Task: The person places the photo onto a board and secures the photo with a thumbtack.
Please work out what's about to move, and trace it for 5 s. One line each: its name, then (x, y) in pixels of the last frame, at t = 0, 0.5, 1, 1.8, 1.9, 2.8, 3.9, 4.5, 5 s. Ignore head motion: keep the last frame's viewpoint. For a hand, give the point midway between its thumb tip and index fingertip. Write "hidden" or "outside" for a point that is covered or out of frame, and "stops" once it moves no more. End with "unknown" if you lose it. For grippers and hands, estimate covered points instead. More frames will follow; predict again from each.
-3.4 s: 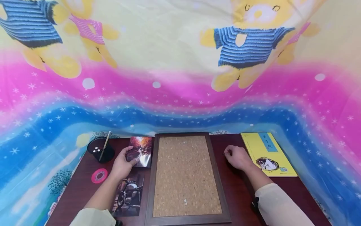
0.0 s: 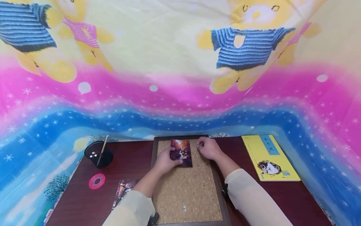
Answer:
small thumbtack: hidden hidden (189, 145) (182, 142) stops
right hand: (200, 146) (197, 145) (191, 144) (184, 142) (184, 142) (182, 141) (183, 142) stops

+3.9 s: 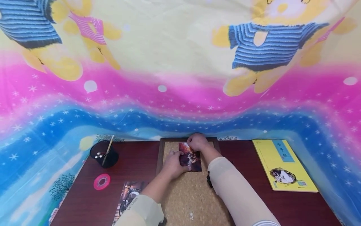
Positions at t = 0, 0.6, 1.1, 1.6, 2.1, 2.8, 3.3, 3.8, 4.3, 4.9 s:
left hand: (188, 162) (188, 162) (188, 162) (189, 162) (188, 162) (188, 161) (188, 161) (182, 160) (173, 162) (159, 168)
right hand: (191, 145) (192, 145) (192, 146) (193, 146) (193, 146) (199, 147) (207, 149) (214, 152) (222, 157) (233, 161)

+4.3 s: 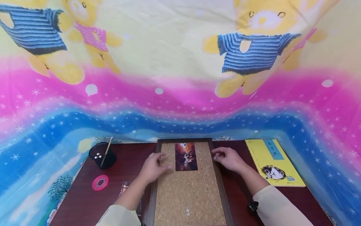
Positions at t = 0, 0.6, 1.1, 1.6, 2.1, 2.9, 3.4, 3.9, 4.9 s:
dark motorcycle photo: (125, 190) (125, 190) (125, 190) (125, 190) (125, 190) (129, 206) (129, 204) (130, 203) (142, 191)
left hand: (169, 161) (157, 167) (148, 173) (142, 179) (137, 188) (134, 191) (133, 188) (134, 188) (141, 175)
right hand: (215, 155) (226, 159) (232, 162) (231, 161) (227, 161) (229, 162) stops

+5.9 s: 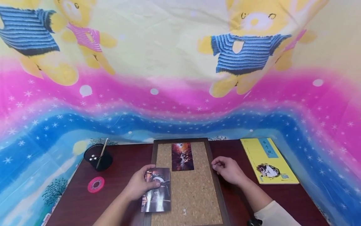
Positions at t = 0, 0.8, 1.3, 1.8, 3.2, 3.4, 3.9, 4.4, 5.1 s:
dark motorcycle photo: (156, 190) (169, 192) (176, 194) (182, 192) (185, 192) stops
small thumbtack: hidden hidden (201, 169) (195, 170) (185, 173) stops
left hand: (159, 175) (170, 177) (177, 178) (182, 178) stops
right hand: (215, 166) (208, 169) (203, 170) (197, 171) (189, 173) (187, 174) stops

